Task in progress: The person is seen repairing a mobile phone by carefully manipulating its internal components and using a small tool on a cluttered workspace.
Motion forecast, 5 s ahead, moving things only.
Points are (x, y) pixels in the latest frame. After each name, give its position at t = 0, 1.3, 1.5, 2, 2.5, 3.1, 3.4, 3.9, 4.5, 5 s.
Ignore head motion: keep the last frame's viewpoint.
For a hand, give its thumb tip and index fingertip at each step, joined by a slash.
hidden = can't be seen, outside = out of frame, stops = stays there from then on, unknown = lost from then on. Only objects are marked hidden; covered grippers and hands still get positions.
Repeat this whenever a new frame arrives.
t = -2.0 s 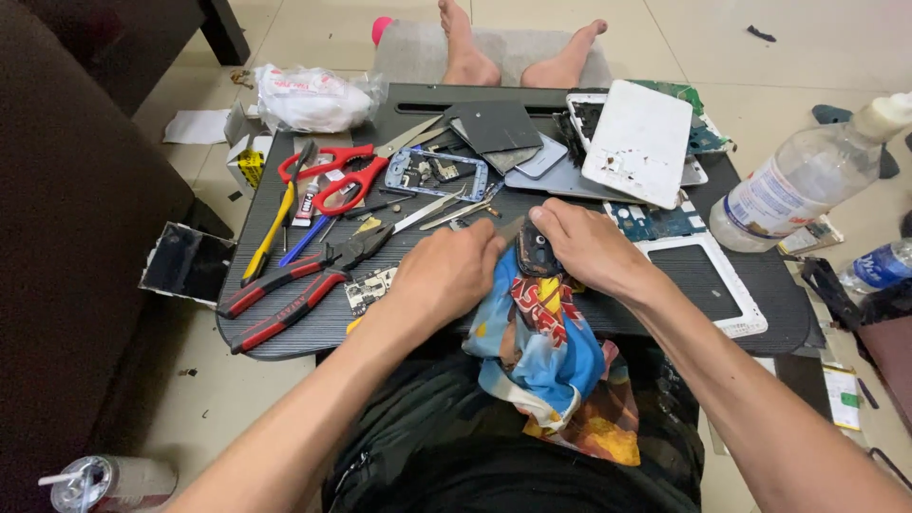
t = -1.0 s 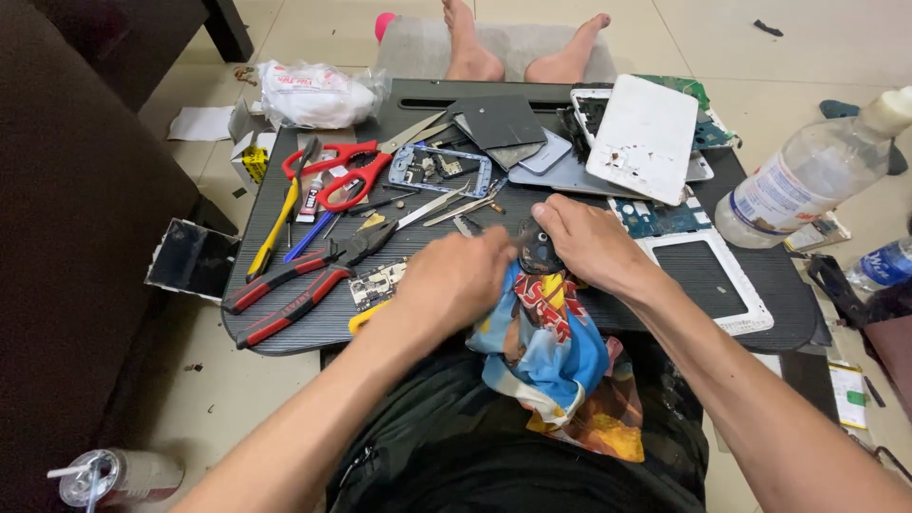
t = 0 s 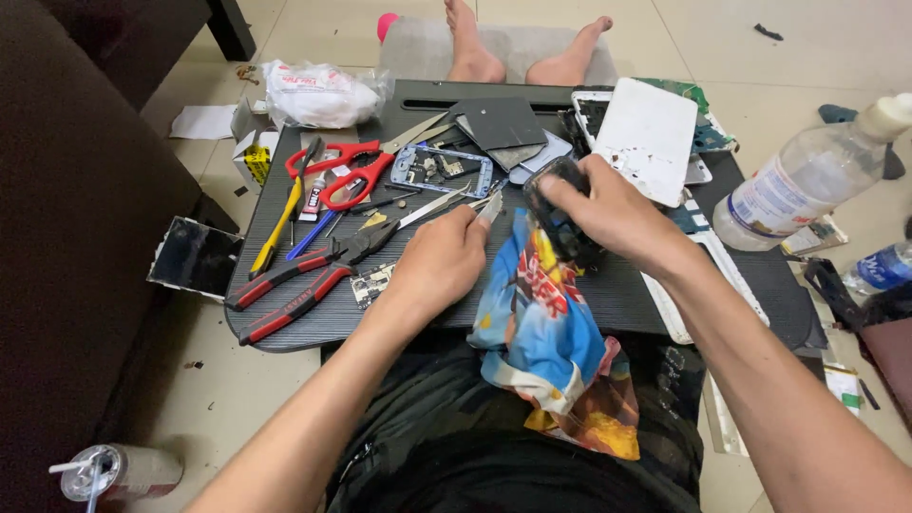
black mobile phone with back cover removed: (564, 217) (562, 253) (560, 259) stops
yellow-handled utility knife: (486, 215) (509, 209) stops
left hand: (480, 220)/(482, 235) (518, 217)/(501, 214) (519, 226)/(501, 218) (518, 228)/(507, 227) (520, 222)/(500, 224) (521, 230)/(504, 234) (518, 231)/(505, 232) (514, 220)/(506, 239) (522, 211)/(519, 236) (512, 221)/(494, 228)
right hand: (542, 185)/(565, 190) (527, 232)/(534, 233) (524, 238)/(534, 235) (524, 240)/(535, 239) (525, 233)/(534, 233) (526, 241)/(536, 240) (524, 243)/(532, 242) stops

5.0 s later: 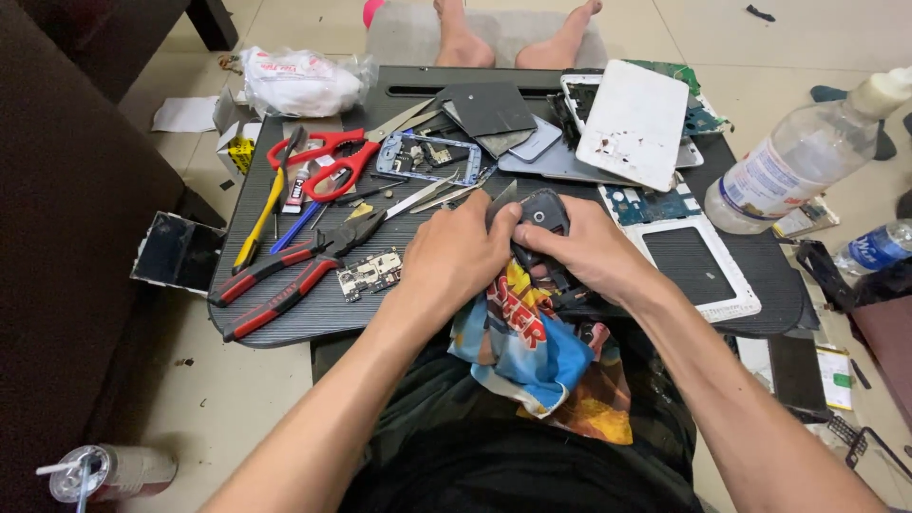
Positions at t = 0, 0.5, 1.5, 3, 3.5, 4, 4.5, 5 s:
black mobile phone with back cover removed: (550, 252) (552, 253) (554, 254) (539, 262) (539, 262) (539, 262) (539, 262) (533, 239)
yellow-handled utility knife: (500, 204) (506, 201) (495, 200) (449, 264) (443, 268) (444, 270) (443, 269) (471, 220)
left hand: (505, 210)/(487, 217) (511, 210)/(499, 228) (499, 212)/(491, 216) (478, 213)/(483, 232) (474, 217)/(484, 234) (475, 216)/(485, 234) (474, 215)/(484, 233) (476, 226)/(480, 236)
right hand: (516, 230)/(523, 232) (518, 232)/(525, 235) (521, 231)/(531, 216) (494, 210)/(486, 221) (521, 204)/(506, 224) (589, 145)/(586, 163) (613, 130)/(612, 137) (510, 230)/(534, 209)

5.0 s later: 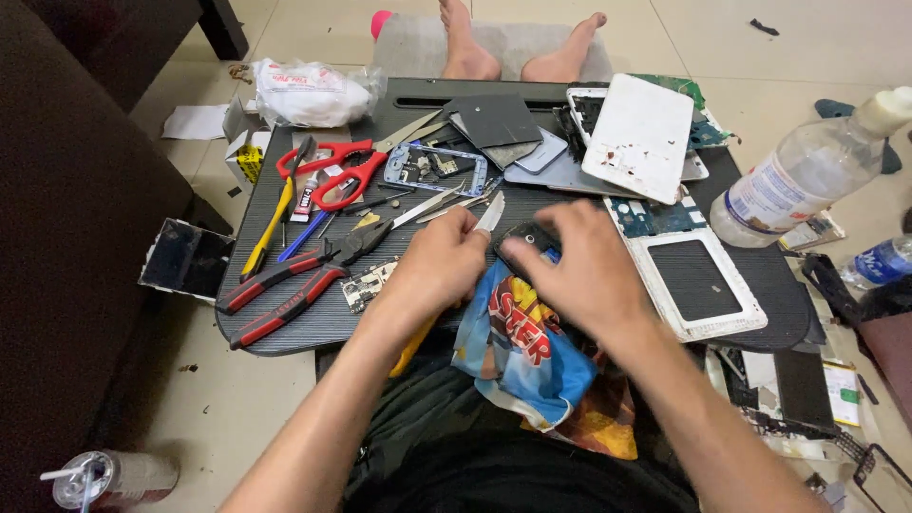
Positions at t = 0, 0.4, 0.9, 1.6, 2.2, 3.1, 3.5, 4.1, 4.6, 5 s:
yellow-handled utility knife: (477, 232) (498, 234) (500, 241) (501, 247) (500, 247) (498, 248) (500, 246) (497, 240) stops
left hand: (482, 239)/(486, 249) (483, 238)/(477, 243) (491, 243)/(477, 250) (486, 250)/(475, 258) (484, 250)/(476, 256) (482, 250)/(471, 258) (486, 256)/(471, 264) (483, 248)/(468, 255) (483, 244)/(478, 251) (481, 244)/(480, 254)
right hand: (516, 243)/(539, 222) (503, 270)/(534, 225) (502, 272)/(531, 228) (505, 270)/(532, 232) (502, 267)/(533, 230) (504, 268)/(532, 230) (504, 270)/(532, 231) (504, 272)/(531, 231) (512, 251)/(525, 238) (513, 245)/(516, 249)

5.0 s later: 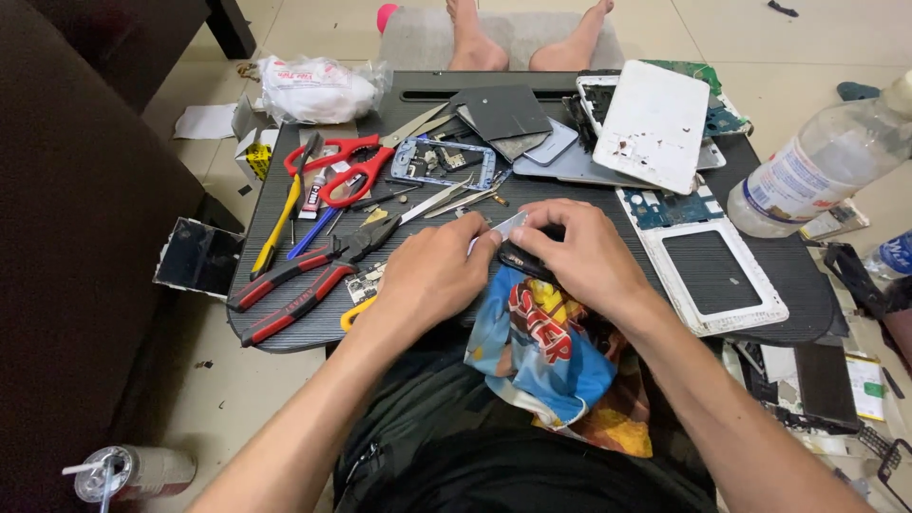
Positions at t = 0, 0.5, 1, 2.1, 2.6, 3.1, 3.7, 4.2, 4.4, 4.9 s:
black mobile phone with back cover removed: (539, 264) (558, 260) (532, 253) (529, 253) (530, 252) (566, 198) (559, 211) (562, 236) stops
yellow-handled utility knife: (502, 229) (492, 223) (492, 221) (501, 226) (501, 226) (481, 206) (522, 173) (520, 173) (521, 174) (527, 178)
left hand: (485, 237)/(484, 247) (480, 228)/(476, 242) (478, 229)/(474, 238) (489, 230)/(479, 244) (489, 232)/(478, 244) (473, 218)/(470, 226) (514, 186)/(520, 204) (570, 169)/(521, 203) (569, 168)/(526, 204) (571, 172)/(535, 209)
right hand: (518, 238)/(522, 242) (628, 145)/(636, 140) (503, 269)/(535, 222) (504, 264)/(528, 223) (502, 267)/(528, 223) (531, 189)/(582, 169) (534, 204)/(544, 182) (578, 161)/(520, 198) (578, 164)/(522, 196) (576, 164)/(524, 184)

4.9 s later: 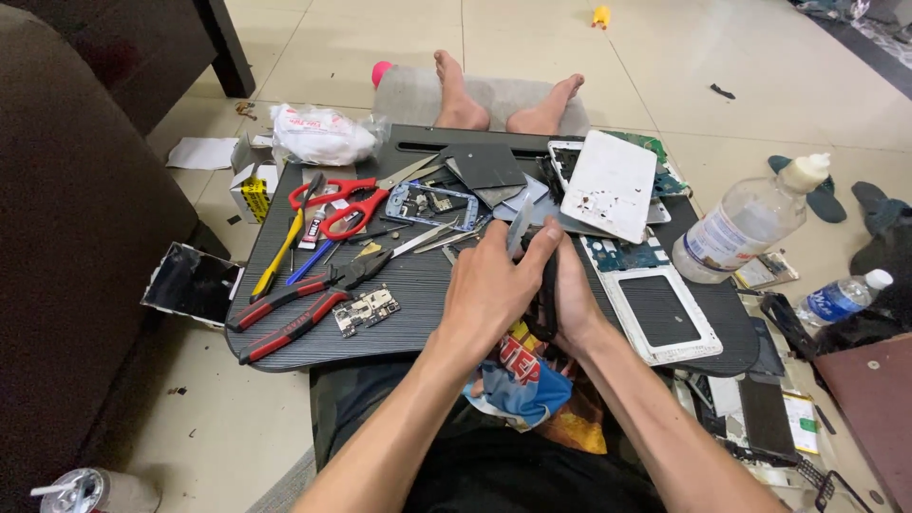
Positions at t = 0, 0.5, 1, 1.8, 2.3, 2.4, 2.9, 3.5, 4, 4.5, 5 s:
left hand: (556, 227)/(522, 256) (553, 225)/(512, 259) (559, 229)/(518, 261) (567, 232)/(514, 260) (570, 234)/(514, 265) (571, 231)/(514, 264) (563, 234)/(502, 256) (558, 241)/(493, 252) (552, 239)/(498, 254) (509, 243)/(511, 263) (515, 246)/(511, 265)
right hand: (557, 219)/(511, 233) (568, 218)/(525, 227) (566, 227)/(547, 217) (575, 219)/(529, 229) (582, 211)/(523, 236) (593, 218)/(530, 240) (576, 227)/(556, 217) (575, 226)/(548, 221) (578, 228)/(562, 218) (572, 228)/(534, 231) (572, 207)/(533, 251)

